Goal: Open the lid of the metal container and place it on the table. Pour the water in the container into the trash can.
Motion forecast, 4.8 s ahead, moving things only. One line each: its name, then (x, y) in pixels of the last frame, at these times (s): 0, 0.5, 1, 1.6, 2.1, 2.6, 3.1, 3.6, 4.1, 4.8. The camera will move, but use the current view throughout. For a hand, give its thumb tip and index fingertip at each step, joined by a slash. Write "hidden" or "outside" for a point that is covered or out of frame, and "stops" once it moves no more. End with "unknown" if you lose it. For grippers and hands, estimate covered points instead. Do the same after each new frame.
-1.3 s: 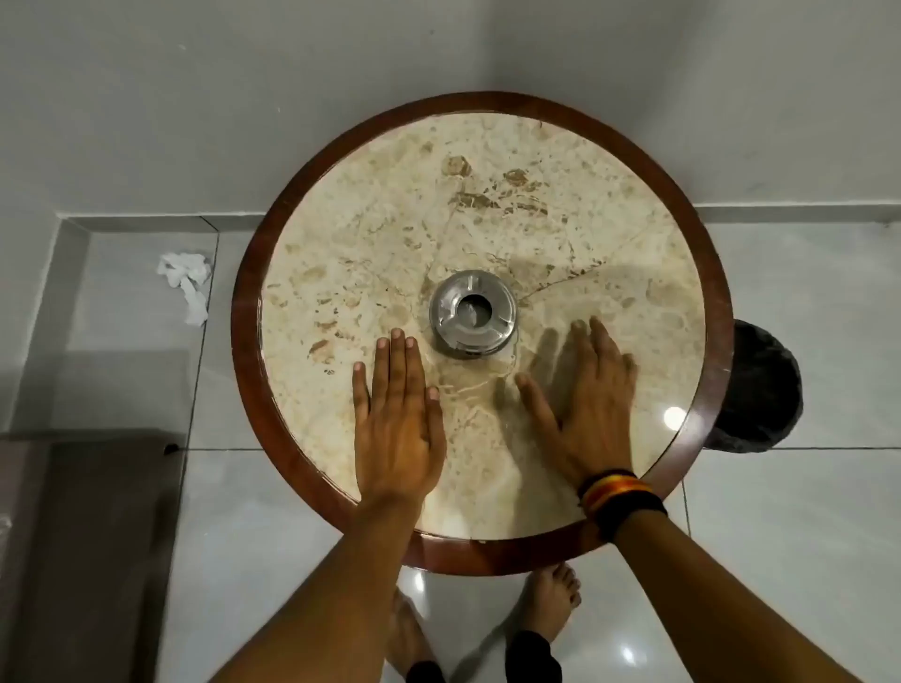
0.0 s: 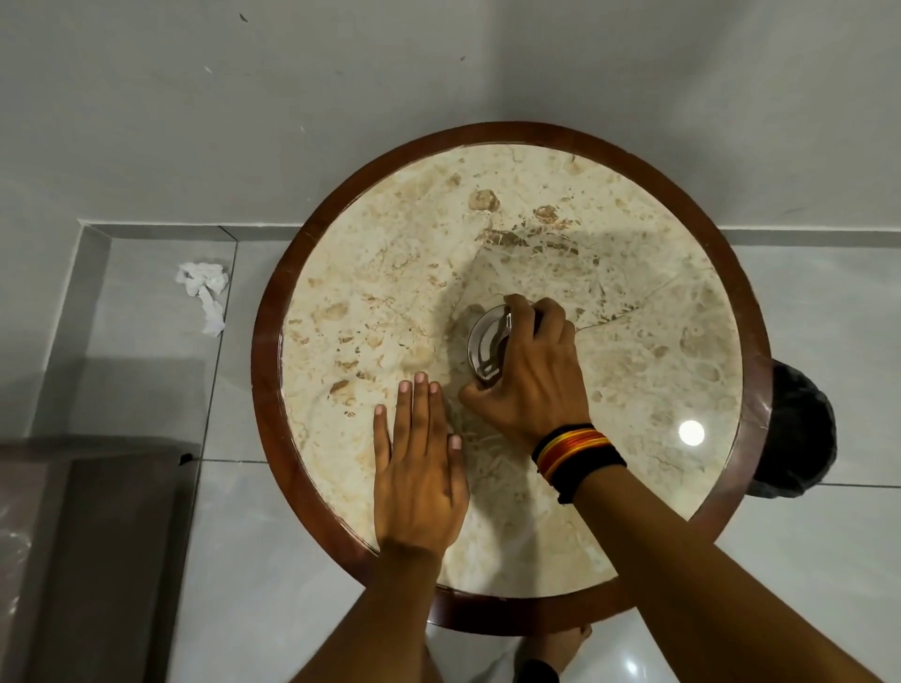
round metal lid with center hole: (508, 339) (496, 344) (490, 351) (492, 356) (501, 380) (502, 386) (521, 376) (594, 291) (562, 270) (562, 270)
round metal container bowl: (507, 348) (507, 348) (492, 357) (493, 358) (501, 375) (501, 379) (501, 366) (510, 358) (516, 371) (651, 357)
left hand: (450, 437)/(428, 386) (455, 439)/(436, 388) (463, 438)/(443, 386) (414, 377)/(435, 350) (466, 345)/(526, 355) (469, 359)/(527, 363) (458, 336)/(504, 357) (471, 344)/(476, 332) (463, 362)/(464, 342) (469, 448)/(441, 398)
right hand: (469, 383)/(514, 307) (436, 377)/(488, 300) (442, 381)/(495, 307) (466, 414)/(484, 299) (470, 442)/(489, 322) (471, 449)/(491, 323) (486, 435)/(512, 319) (561, 325)/(613, 251) (544, 329)/(573, 281) (680, 434)/(674, 414)

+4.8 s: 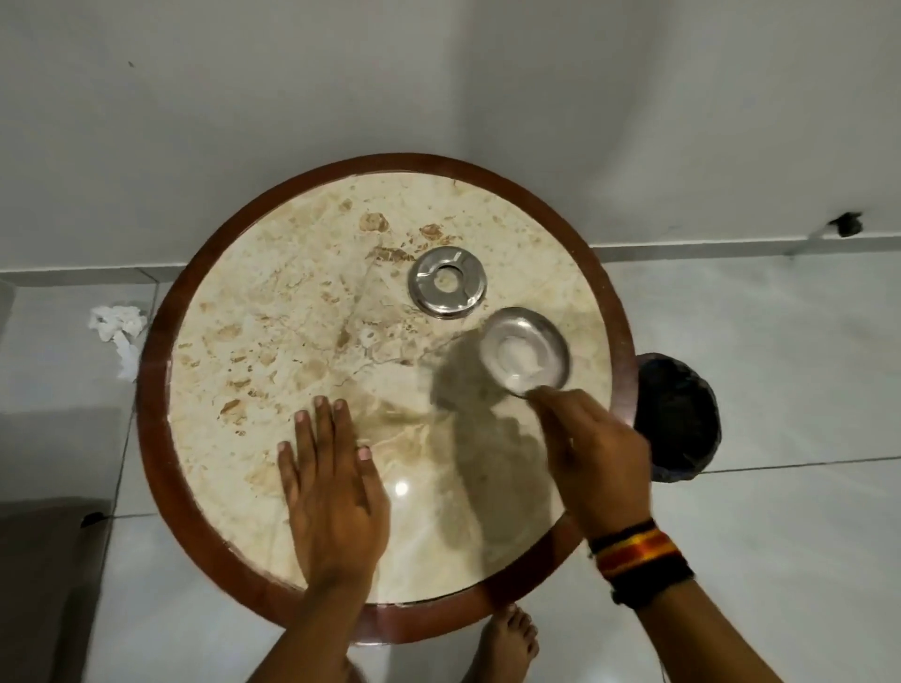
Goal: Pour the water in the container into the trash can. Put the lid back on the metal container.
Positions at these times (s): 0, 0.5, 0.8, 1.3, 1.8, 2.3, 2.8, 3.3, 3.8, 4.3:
round metal lid with center hole: (448, 280) (448, 280) (448, 280) (448, 280) (448, 280) (446, 283) (444, 301) (440, 287) (413, 371) (403, 378)
round metal container bowl: (524, 351) (676, 416) (663, 430) (571, 328) (421, 378) (427, 383) stops
right hand: (543, 415)/(535, 396) (696, 435)/(697, 435) (672, 451)/(669, 444) (592, 382)/(589, 374) (437, 422)/(430, 409) (417, 307)/(443, 236) (403, 324)/(447, 262) (401, 319)/(436, 252) (382, 420)/(393, 318) (361, 417)/(397, 321)

